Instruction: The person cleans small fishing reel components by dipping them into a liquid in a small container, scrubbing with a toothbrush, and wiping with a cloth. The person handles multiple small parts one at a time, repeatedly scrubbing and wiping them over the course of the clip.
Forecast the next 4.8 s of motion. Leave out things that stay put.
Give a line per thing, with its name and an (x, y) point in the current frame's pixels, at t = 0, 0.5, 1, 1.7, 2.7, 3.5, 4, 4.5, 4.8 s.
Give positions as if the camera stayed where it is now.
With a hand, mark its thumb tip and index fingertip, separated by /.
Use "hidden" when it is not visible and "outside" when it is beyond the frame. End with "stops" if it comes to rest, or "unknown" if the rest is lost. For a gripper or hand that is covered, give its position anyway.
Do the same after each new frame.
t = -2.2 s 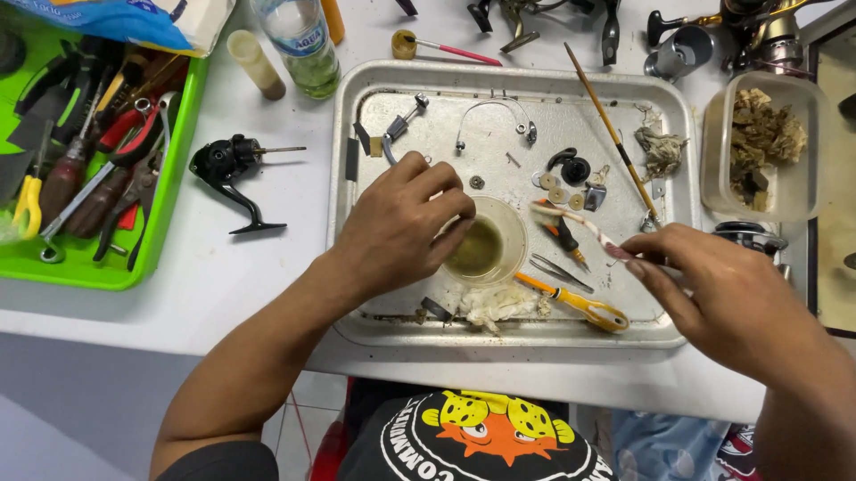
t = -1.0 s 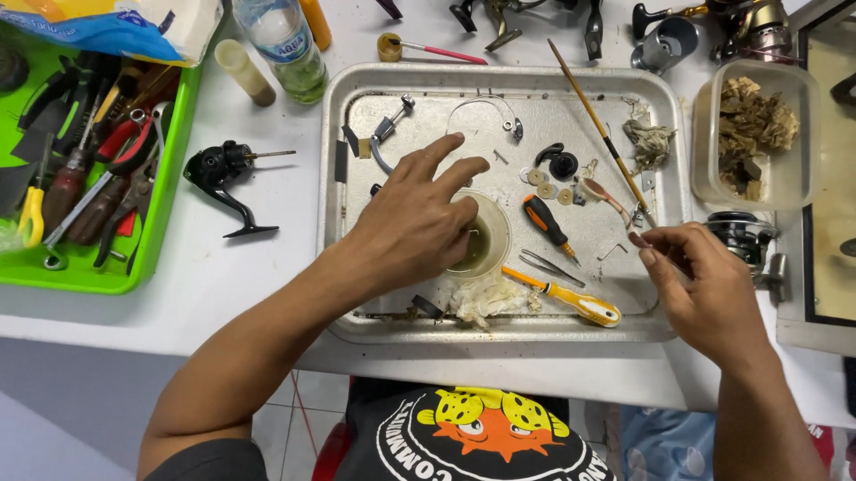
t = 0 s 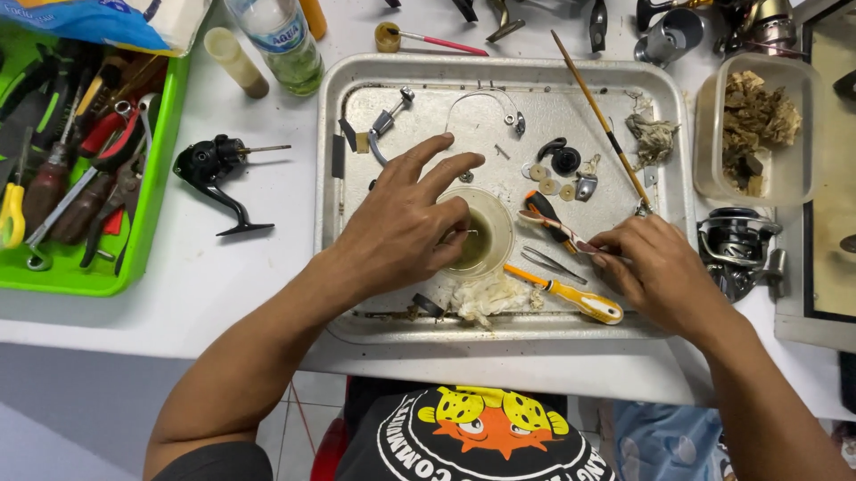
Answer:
pink and white toothbrush: (583, 246) (656, 290) stops
stained white wiping cloth: (488, 295) (474, 305) (550, 238) (497, 246) (488, 223) (484, 250) (482, 250) (484, 269) (488, 245)
left hand: (468, 241)/(455, 229) (469, 239)/(461, 231) (494, 252)/(488, 247) (483, 231)/(489, 233) (477, 228)/(483, 199) (486, 234)/(488, 229) (483, 223)/(485, 229) (488, 234)/(479, 259) (488, 237)/(493, 211)
right hand: (597, 263)/(593, 246) (494, 319)/(492, 291) (556, 258)/(549, 231) (500, 236)/(488, 231) (512, 224)/(500, 222) (499, 234)/(487, 235) (496, 229)/(489, 223) (498, 244)/(487, 244) (512, 226)/(500, 222)

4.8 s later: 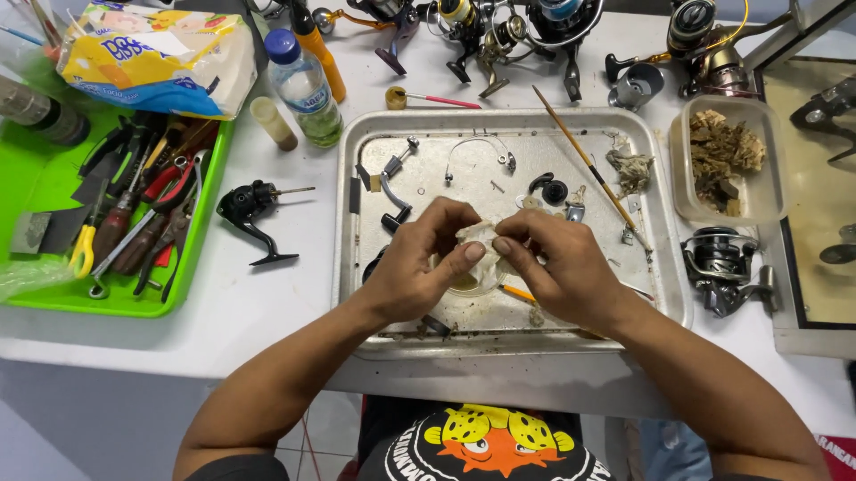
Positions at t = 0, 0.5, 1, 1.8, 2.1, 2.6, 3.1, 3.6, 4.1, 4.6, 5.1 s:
stained white wiping cloth: (480, 254) (478, 261) (483, 252) (476, 269) (475, 271) (477, 254) (409, 184) (394, 216) (409, 242) (403, 226) (436, 227)
small metal pin: hidden hidden hidden hidden hidden (544, 205) (508, 203) hidden hidden hidden hidden
left hand: (481, 250)/(485, 229) (475, 251)/(484, 233) (482, 261)/(483, 231) (469, 259)/(477, 210) (471, 260)/(479, 212) (466, 242)/(475, 219) (407, 203)/(381, 196) (387, 205)/(406, 197) (432, 251)/(431, 217) (444, 224)/(421, 212) (436, 247)/(456, 205)
right hand: (503, 242)/(492, 239) (495, 246)/(487, 234) (498, 246)/(494, 236) (494, 249)/(489, 240) (492, 258)/(491, 251) (550, 208)/(553, 205) (521, 201)/(518, 195) (499, 204)/(498, 196) (487, 230)/(489, 219) (564, 286)/(567, 273) (558, 280)/(562, 268)

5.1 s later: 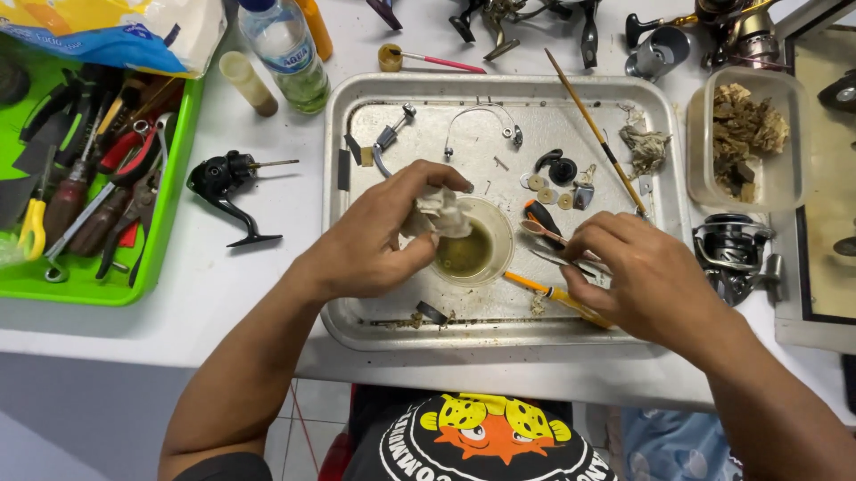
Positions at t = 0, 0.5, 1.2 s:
stained white wiping cloth: (439, 214) (483, 235) (486, 222)
metal tweezers: (562, 262) (513, 245) (512, 248)
left hand: (439, 237)/(462, 189) (469, 248)/(486, 209) (468, 243)/(479, 196)
right hand: (565, 270)/(570, 257) (511, 250)/(516, 229) (512, 259)/(521, 236)

